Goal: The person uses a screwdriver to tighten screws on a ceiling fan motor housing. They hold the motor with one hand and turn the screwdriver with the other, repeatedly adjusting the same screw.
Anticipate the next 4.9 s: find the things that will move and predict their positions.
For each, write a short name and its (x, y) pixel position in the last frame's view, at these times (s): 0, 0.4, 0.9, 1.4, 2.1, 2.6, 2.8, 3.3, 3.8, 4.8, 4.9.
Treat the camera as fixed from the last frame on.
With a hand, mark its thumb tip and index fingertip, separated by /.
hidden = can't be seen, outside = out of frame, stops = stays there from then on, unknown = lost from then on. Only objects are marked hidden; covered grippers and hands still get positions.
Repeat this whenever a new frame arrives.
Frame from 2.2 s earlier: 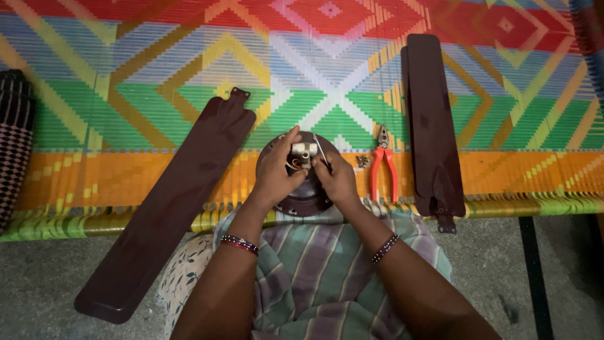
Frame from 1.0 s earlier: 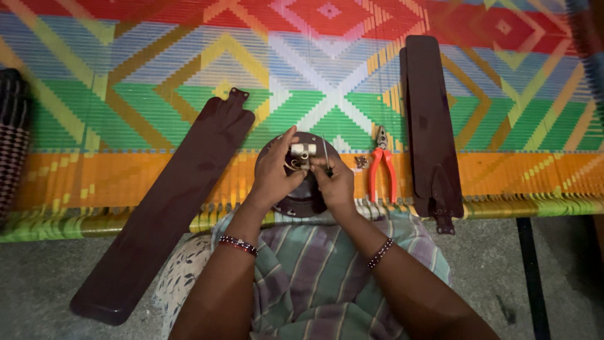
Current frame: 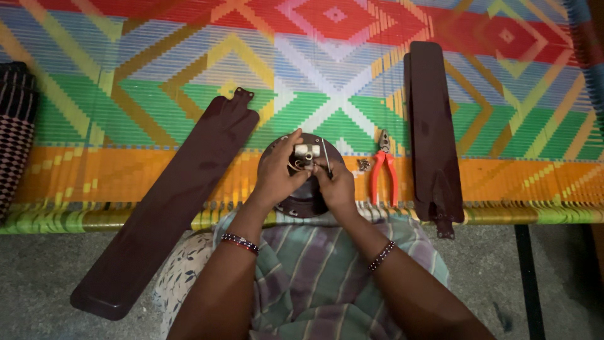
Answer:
right hand: (316, 166)/(317, 161) (316, 162)/(321, 172) (317, 166)/(319, 166) (317, 162)/(322, 162) (318, 166)/(318, 163) (316, 164)/(318, 172) (316, 163)/(318, 173) (316, 164)/(318, 164) (317, 162)/(319, 174) (316, 166)/(317, 164) (316, 167)/(317, 163)

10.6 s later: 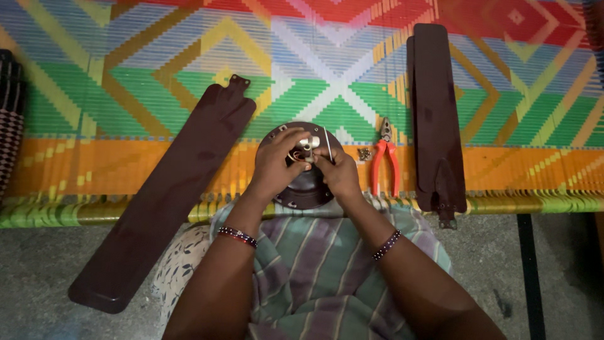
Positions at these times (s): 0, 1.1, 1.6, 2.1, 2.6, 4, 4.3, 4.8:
left hand: (308, 168)/(307, 133) (309, 165)/(303, 132) (309, 166)/(303, 130) (307, 166)/(304, 131) (307, 167)/(302, 130) (307, 167)/(281, 108) stops

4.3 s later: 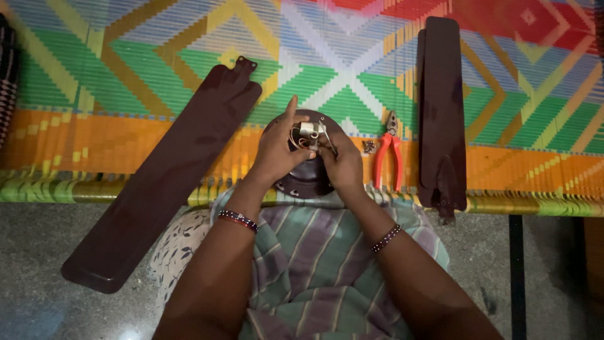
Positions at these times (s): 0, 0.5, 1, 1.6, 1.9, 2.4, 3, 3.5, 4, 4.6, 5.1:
black-handled screwdriver: (331, 145) (332, 145) (367, 151) (353, 151) stops
left hand: (313, 156)/(292, 93) (315, 157)/(293, 94) (314, 158)/(301, 102) stops
right hand: (323, 148)/(324, 141) (322, 149)/(326, 142) (371, 162)/(367, 143) (361, 159)/(356, 147) (361, 157)/(355, 146) (360, 158)/(355, 148) (360, 161)/(362, 150) (359, 163)/(363, 145) (357, 158)/(361, 149) stops

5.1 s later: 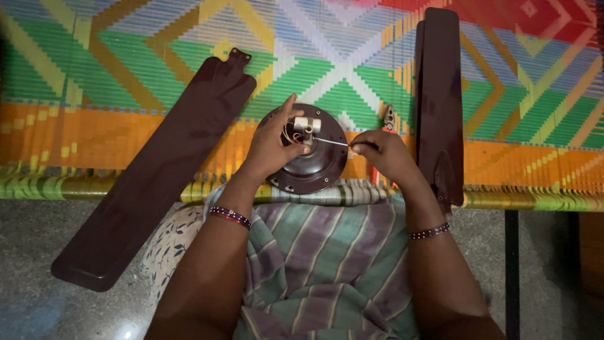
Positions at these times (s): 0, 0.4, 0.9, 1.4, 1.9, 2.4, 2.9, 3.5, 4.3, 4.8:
left hand: (307, 152)/(292, 93) (307, 153)/(292, 93) (306, 153)/(294, 96) (307, 153)/(294, 94) (307, 154)/(298, 100) stops
right hand: (354, 148)/(353, 145) (351, 156)/(357, 147) (352, 159)/(359, 145) (358, 145)/(360, 143) (360, 147)/(362, 142) (359, 151)/(366, 139) stops

